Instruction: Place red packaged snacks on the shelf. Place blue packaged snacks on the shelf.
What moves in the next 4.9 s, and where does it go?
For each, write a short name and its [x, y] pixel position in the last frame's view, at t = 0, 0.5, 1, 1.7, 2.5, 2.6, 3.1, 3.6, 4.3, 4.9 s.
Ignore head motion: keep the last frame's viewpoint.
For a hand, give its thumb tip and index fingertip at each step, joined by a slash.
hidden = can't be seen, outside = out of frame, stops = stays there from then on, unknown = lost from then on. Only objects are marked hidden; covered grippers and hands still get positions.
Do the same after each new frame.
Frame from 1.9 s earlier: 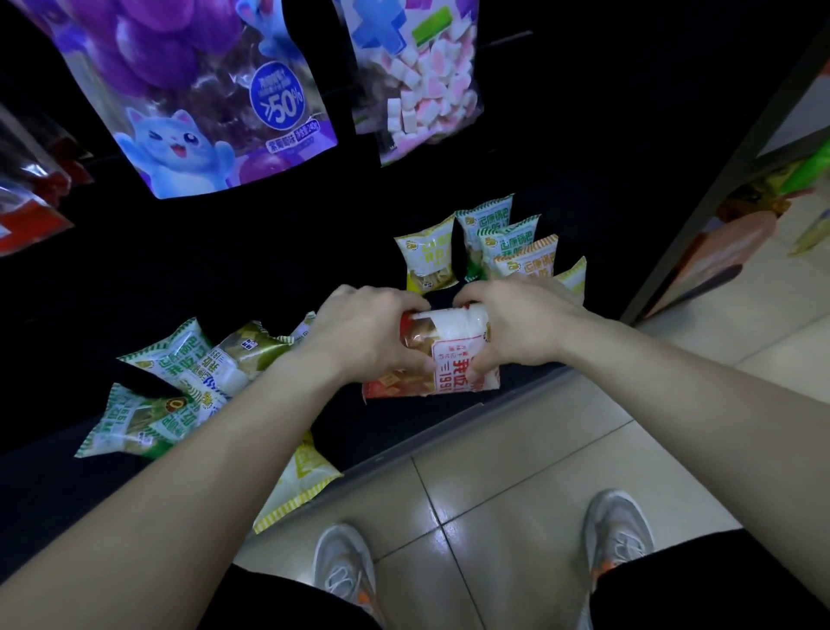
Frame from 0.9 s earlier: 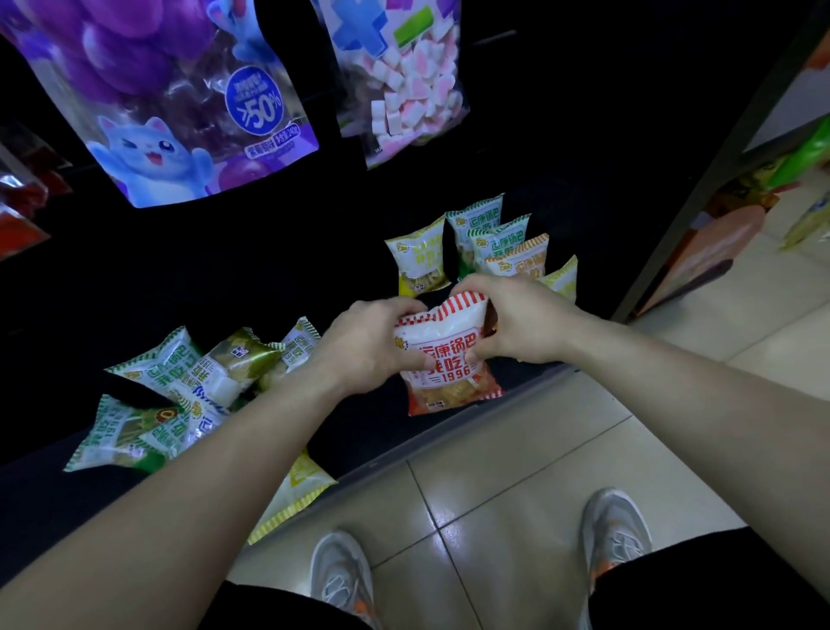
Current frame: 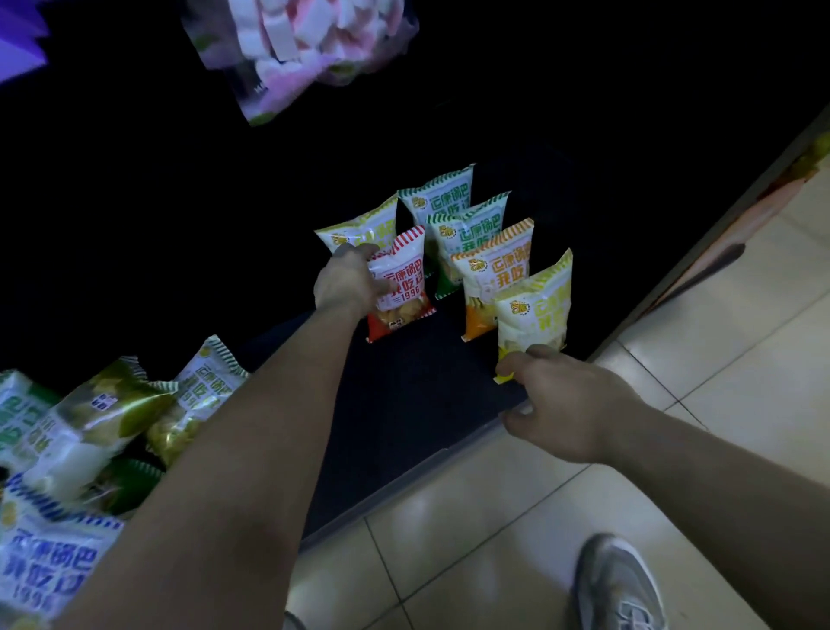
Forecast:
olive and white snack bag: [197, 397] [197, 397] [197, 397] [181, 411] [243, 385] [271, 406] [415, 493] [410, 362] [424, 326] [393, 337]
left hand: [397, 284]/[371, 245] [381, 283]/[350, 231] [142, 514]/[124, 431] [56, 479]/[40, 430] [98, 434]/[74, 368] [139, 436]/[104, 349] [396, 519]/[377, 376] [408, 367]/[364, 318] [414, 326]/[380, 286] [318, 402]/[285, 343]
right hand: [496, 407]/[494, 362] [470, 415]/[468, 363] [340, 452]/[339, 378] [190, 398]/[243, 358] [264, 418]/[278, 314] [302, 441]/[304, 319] [459, 539]/[433, 382] [563, 383]/[574, 308] [541, 412]/[538, 357] [441, 403]/[442, 332]

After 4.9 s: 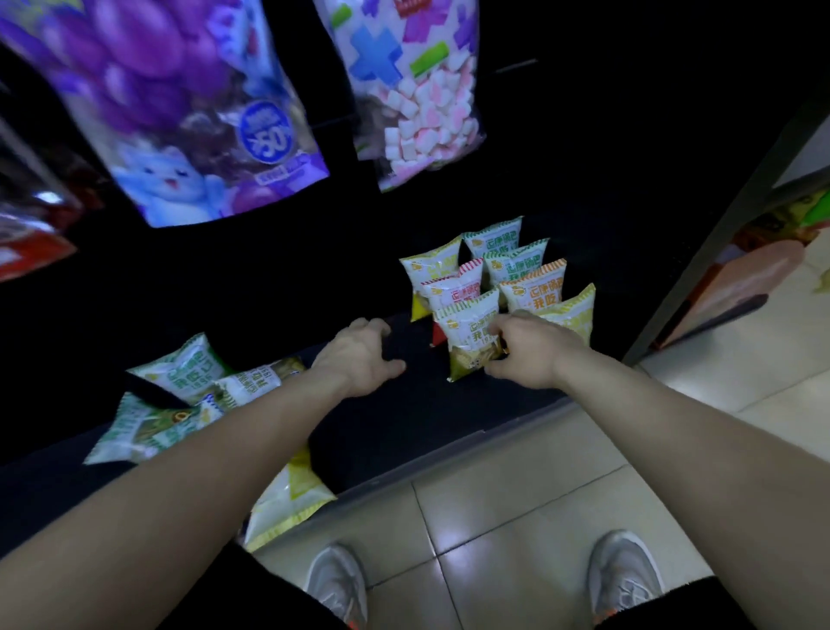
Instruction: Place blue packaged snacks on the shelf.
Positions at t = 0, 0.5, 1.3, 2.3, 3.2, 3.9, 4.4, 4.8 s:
yellow and white snack bag: [285, 500] [285, 500] [315, 459] [442, 428] [479, 332] [458, 383] [444, 367] [498, 362]
left hand: [404, 361]/[384, 325] [176, 492]/[161, 447] [203, 469]/[190, 427] [411, 456]/[409, 383] [461, 434]/[449, 338] [426, 408]/[417, 336] [443, 374]/[414, 327] [500, 368]/[475, 332]
right hand: [484, 366]/[488, 325] [314, 460]/[330, 426] [304, 472]/[335, 455] [474, 460]/[450, 367] [445, 329]/[494, 291] [459, 417]/[453, 338] [555, 410]/[563, 364] [589, 427]/[594, 396]

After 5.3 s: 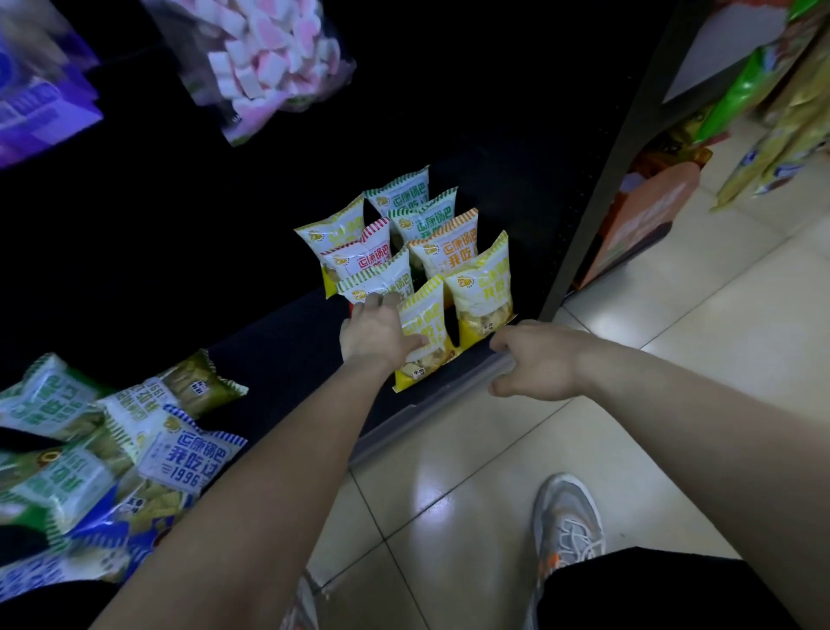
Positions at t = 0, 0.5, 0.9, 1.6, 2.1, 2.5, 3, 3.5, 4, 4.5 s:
yellow and white snack bag: [423, 334] [410, 345] stops
blue and white snack bag: [169, 474] [169, 474] [169, 474] [157, 482] [195, 468] [244, 454] [277, 422] [301, 399] [268, 307] [271, 286]
left hand: [426, 336]/[392, 293] [252, 426]/[229, 364] [8, 587]/outside [57, 504]/[40, 465] [96, 498]/[84, 433] [219, 465]/[210, 392] [262, 418]/[230, 381] [289, 394]/[270, 336] [260, 301]/[237, 276] [259, 287]/[242, 266]
right hand: [487, 387]/[498, 353] [350, 392]/[358, 334] [194, 489]/[206, 423] [144, 491]/[181, 447] [207, 497]/[202, 412] [259, 490]/[259, 394] [304, 428]/[303, 355] [317, 384]/[310, 299] [365, 319]/[375, 270] [369, 335]/[373, 293]

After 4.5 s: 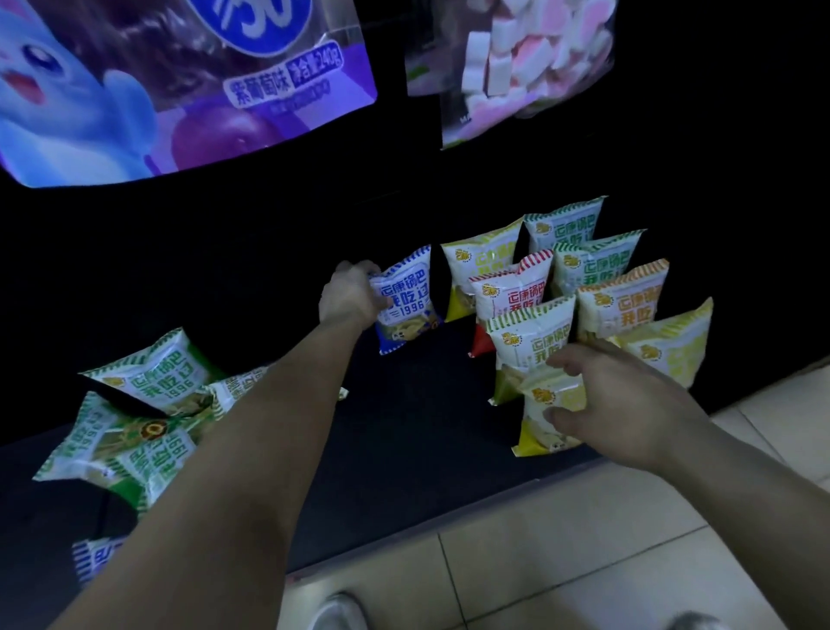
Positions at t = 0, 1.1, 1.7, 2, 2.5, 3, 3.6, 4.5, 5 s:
blue and white snack bag: [403, 301] [388, 291] stops
olive and white snack bag: [241, 390] [241, 390] [251, 403] [278, 409] [291, 437] [404, 555] [482, 530] [410, 377] [424, 342]
left hand: [390, 300]/[375, 272] [167, 515]/[154, 452] [189, 476]/[182, 428] [184, 476]/[179, 427] [218, 485]/[209, 394] [359, 609]/[347, 453] [472, 572]/[458, 412] [408, 387]/[375, 314] [420, 347]/[392, 298]
right hand: [540, 406]/[546, 349] [341, 482]/[346, 410] [267, 387]/[320, 373] [260, 409]/[336, 387] [307, 473]/[355, 359] outside/[552, 335] [507, 589]/[508, 432] [567, 480]/[576, 399] [570, 469]/[575, 401]

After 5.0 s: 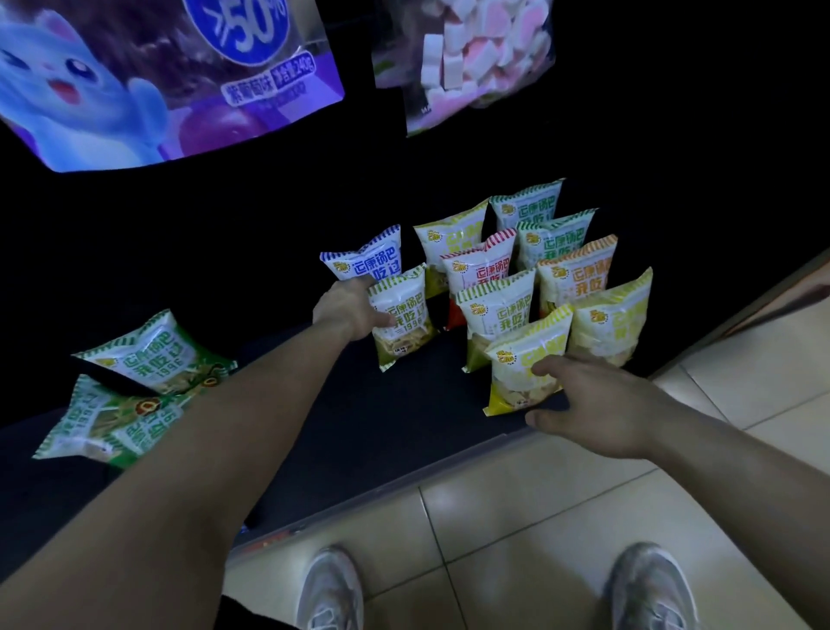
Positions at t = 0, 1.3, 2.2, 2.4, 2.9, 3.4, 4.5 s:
olive and white snack bag: [401, 317] [393, 302] stops
blue and white snack bag: [204, 517] [204, 517] [183, 535] [198, 521] [251, 439] [365, 408] [423, 353]
left hand: [397, 320]/[370, 277] [108, 546]/[87, 478] [54, 547]/[48, 502] [60, 541]/[49, 497] [138, 529]/[135, 431] [332, 452]/[310, 385] [414, 353]/[400, 314]
right hand: [522, 411]/[529, 357] [275, 502]/[287, 429] [184, 550]/[178, 490] [205, 548]/[190, 484] [252, 531]/[255, 423] [442, 439]/[463, 342] [523, 420]/[531, 371]

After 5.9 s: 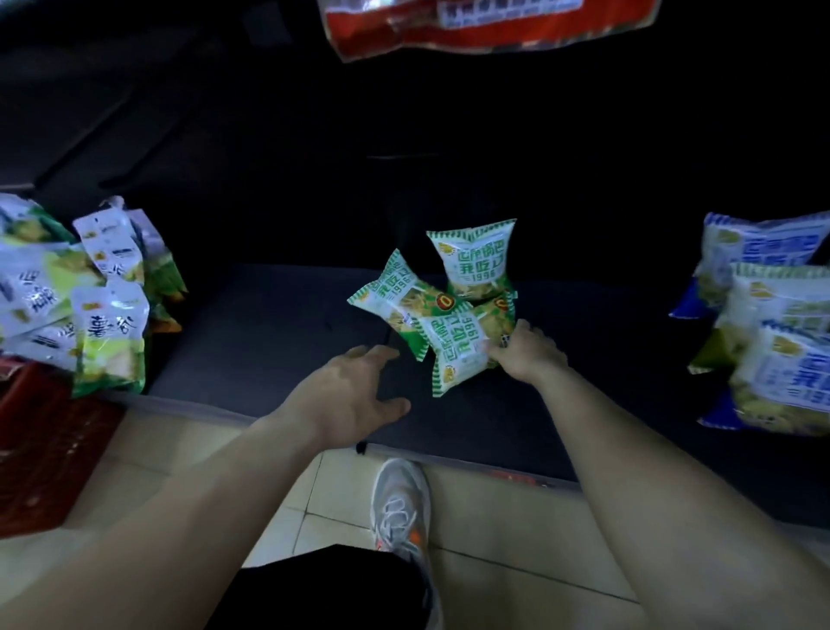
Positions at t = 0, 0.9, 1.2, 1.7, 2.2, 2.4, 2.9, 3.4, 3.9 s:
green and white snack bag: [468, 340] [471, 363] [491, 383] [825, 502] outside outside outside outside outside
left hand: [407, 401]/[394, 345] [421, 408]/[409, 358] [446, 407]/[429, 339] [768, 520]/[725, 367] outside/[828, 391] [827, 481]/[829, 395] outside [531, 418]/[519, 335] [412, 349]/[396, 295]
right hand: [477, 342]/[522, 327] [466, 392]/[508, 359] [500, 439]/[523, 365] outside outside outside outside [746, 450]/[748, 357] [498, 275]/[509, 222]

